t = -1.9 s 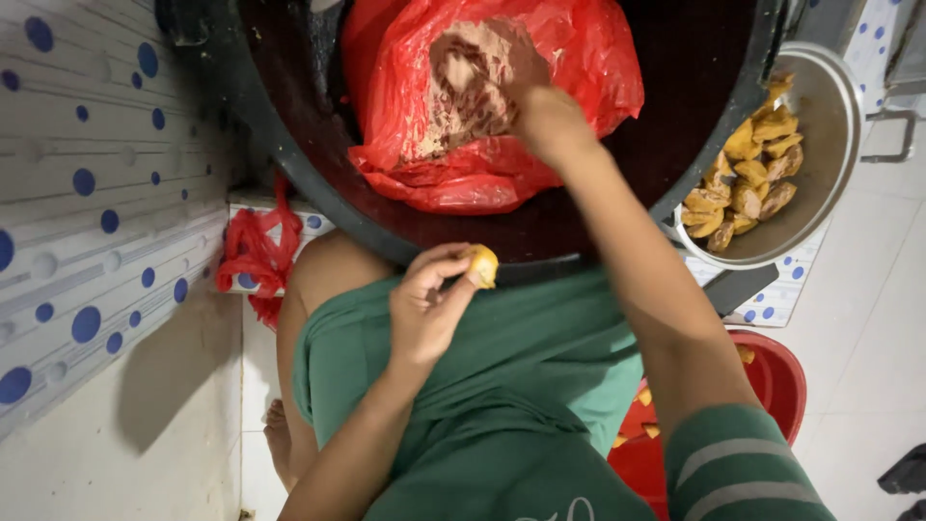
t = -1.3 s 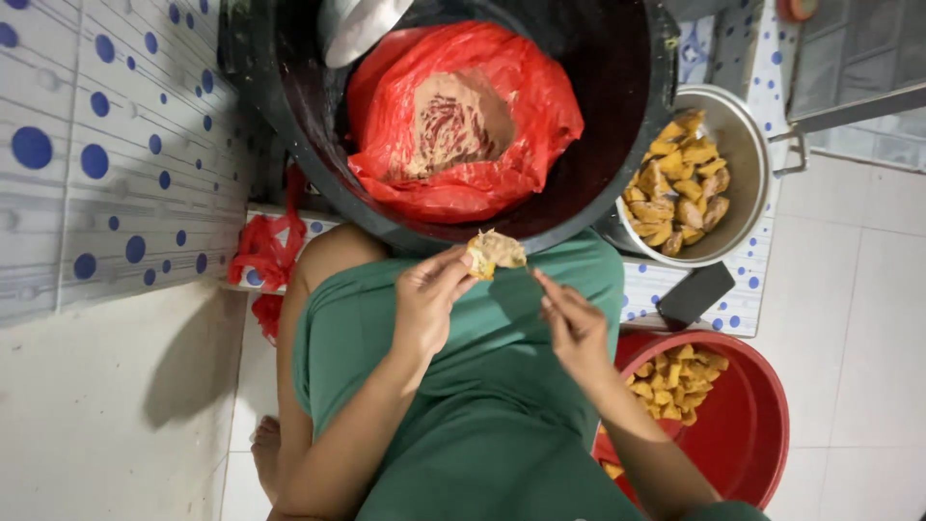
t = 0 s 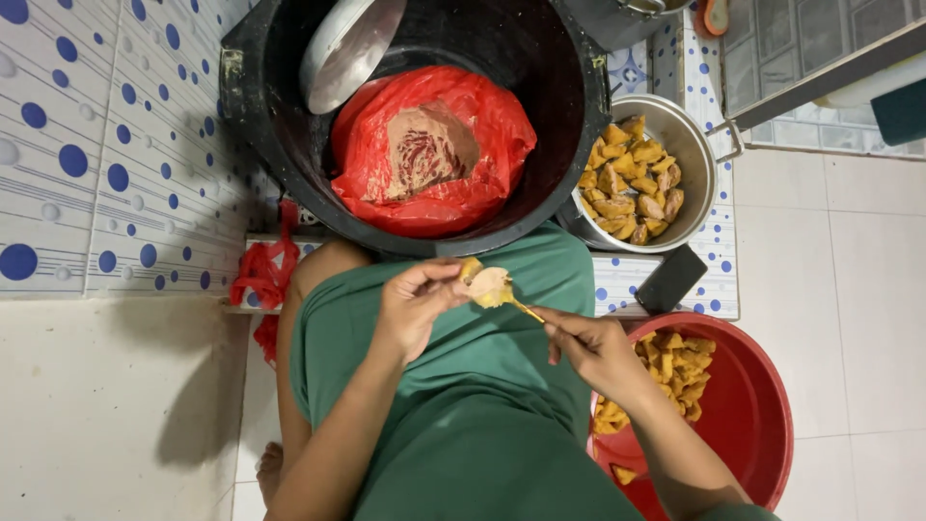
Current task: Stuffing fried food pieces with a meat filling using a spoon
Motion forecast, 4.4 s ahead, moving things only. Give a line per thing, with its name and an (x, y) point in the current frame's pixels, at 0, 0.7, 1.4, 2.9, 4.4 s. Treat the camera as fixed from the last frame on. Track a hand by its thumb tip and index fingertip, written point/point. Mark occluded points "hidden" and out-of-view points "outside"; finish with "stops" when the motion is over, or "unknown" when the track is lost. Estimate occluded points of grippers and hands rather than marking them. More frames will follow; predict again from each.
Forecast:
gold metal spoon: (518, 304) (522, 311) (515, 312) (554, 292) (732, 389)
fried tofu piece: (476, 279) (481, 297) (470, 285) (532, 341) hidden
left hand: (461, 285)/(456, 268) (472, 294)/(472, 280) (458, 284)/(459, 281) (513, 329)/(522, 332) (511, 301)/(518, 301)
right hand: (551, 334)/(529, 314) (554, 345)/(530, 325) (573, 345)/(546, 328) (551, 347)/(556, 319) (689, 376)/(698, 380)

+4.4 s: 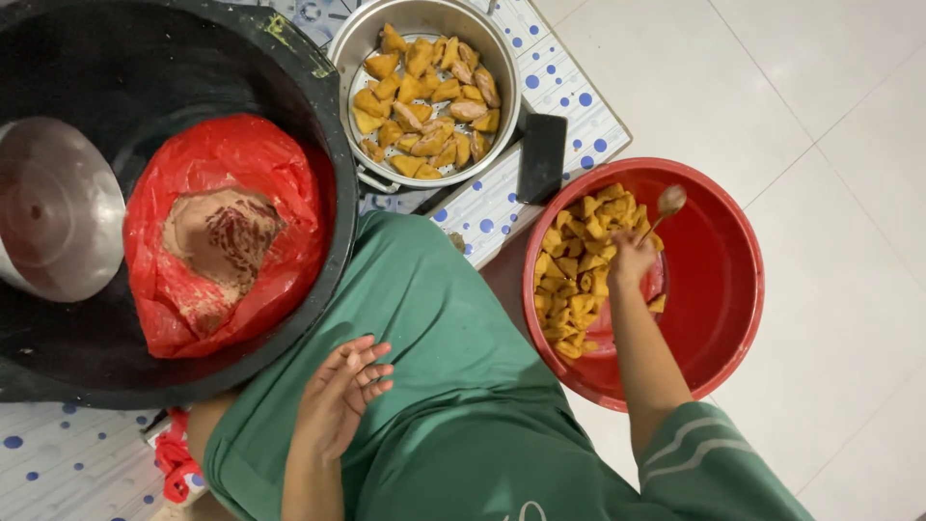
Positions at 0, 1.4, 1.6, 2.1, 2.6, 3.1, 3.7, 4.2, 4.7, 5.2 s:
gold metal spoon: (660, 217) (504, 274) (463, 289) (441, 301) (421, 303) (374, 305) hidden hidden (225, 240) (270, 354)
fried tofu piece: hidden (439, 351) (442, 360) (420, 361) (404, 366) (370, 360) (258, 348) (226, 351) (232, 353) (275, 346)
left hand: (356, 356)/(373, 341) (423, 356)/(412, 335) (425, 360)/(419, 341) (425, 368)/(406, 335) (396, 368)/(393, 350) (358, 360)/(360, 351) (257, 356)/(242, 342) (231, 362)/(214, 348) (233, 364)/(216, 351) (276, 355)/(260, 338)
right hand: (617, 232)/(626, 231) (461, 347)/(496, 334) (439, 364)/(445, 335) (423, 361)/(429, 346) (406, 369)/(416, 349) (386, 352)/(385, 345) (277, 241)/(281, 236) (251, 230)/(259, 232) (259, 235)/(263, 224) (315, 357)/(279, 355)

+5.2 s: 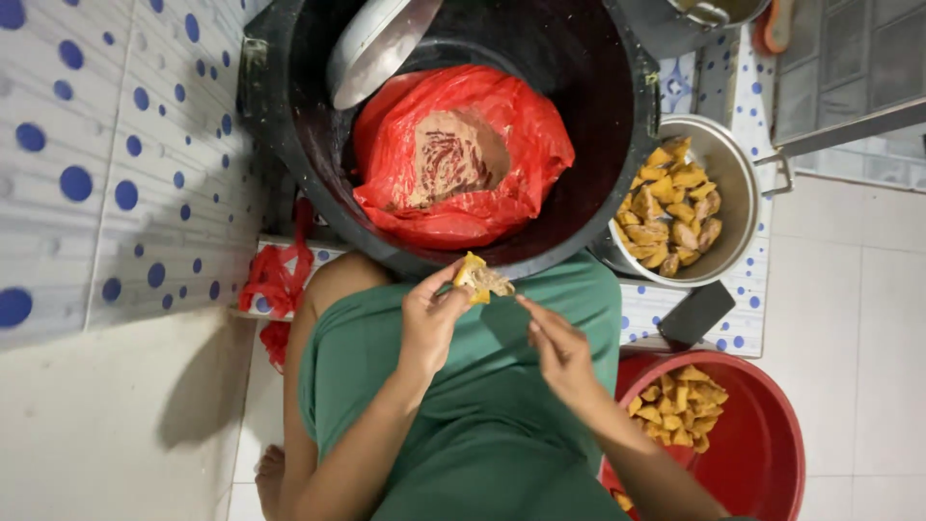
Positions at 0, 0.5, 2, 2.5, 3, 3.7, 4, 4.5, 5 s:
gold metal spoon: (505, 289) (524, 324) (572, 375) (585, 365) (622, 336) (703, 238) (751, 174) (783, 323) (691, 433)
fried tofu piece: (473, 279) (501, 311) (518, 332) (514, 335) (520, 364) (657, 276) (701, 201) (703, 191) (703, 191)
left hand: (473, 287)/(463, 263) (502, 333)/(492, 308) (515, 345)/(510, 316) (509, 342)/(510, 320) (516, 356)/(531, 351) (541, 329)/(550, 328) (540, 309)/(544, 311) (537, 315)/(542, 306) (538, 333)/(544, 326)
right hand: (533, 322)/(517, 298) (551, 360)/(540, 339) (613, 415)/(585, 387) (620, 404)/(593, 374) (585, 410)/(597, 351) (678, 288)/(686, 272) (721, 219)/(727, 202) (729, 328)/(738, 325) (654, 433)/(657, 423)

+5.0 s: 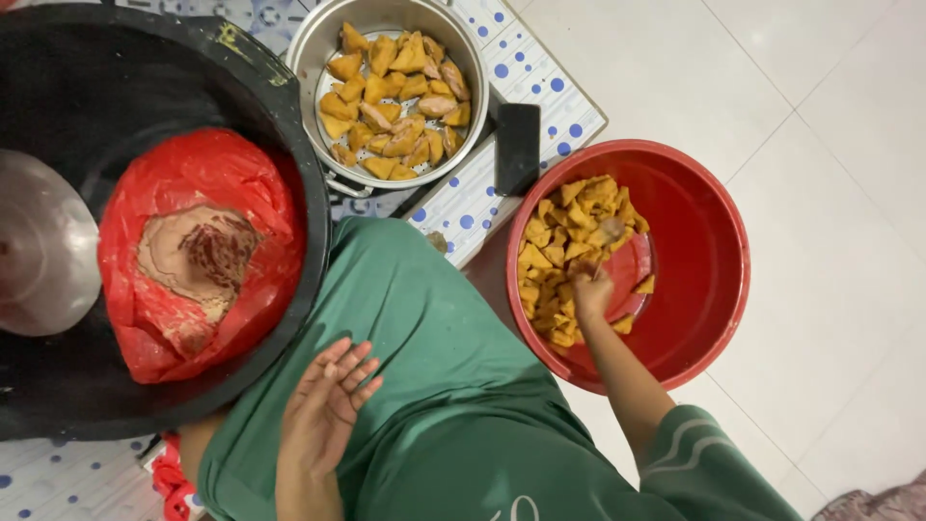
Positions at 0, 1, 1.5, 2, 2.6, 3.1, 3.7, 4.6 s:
gold metal spoon: (606, 245) (499, 248) (416, 313) (403, 329) (391, 337) (378, 319) (255, 288) hidden
fried tofu piece: hidden (469, 293) (407, 361) (408, 377) (400, 384) (377, 379) (279, 366) (220, 374)
left hand: (331, 365)/(348, 343) (430, 352)/(388, 315) (410, 378)/(394, 355) (419, 397)/(395, 375) (395, 391)/(385, 379) (366, 381)/(365, 365) (277, 373)/(269, 367) (222, 385)/(215, 379)
right hand: (580, 273)/(577, 262) (487, 292)/(499, 298) (420, 389)/(420, 357) (410, 396)/(417, 376) (405, 391)/(408, 378) (393, 375)/(392, 361) (287, 329)/(281, 300) (237, 250)/(245, 258)

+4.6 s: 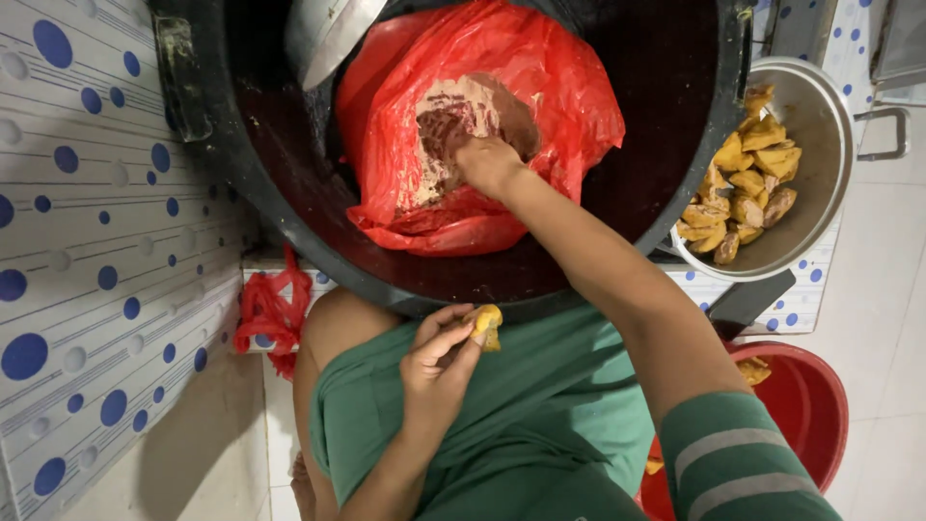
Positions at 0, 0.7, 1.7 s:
gold metal spoon: hidden (551, 300) (594, 417)
fried tofu piece: (488, 326) (484, 326) (541, 403)
left hand: (480, 336)/(480, 326) (476, 335)/(473, 315) (519, 408)/(523, 405)
right hand: (478, 162)/(470, 170) (606, 334)/(595, 348) (648, 453)/(633, 448)

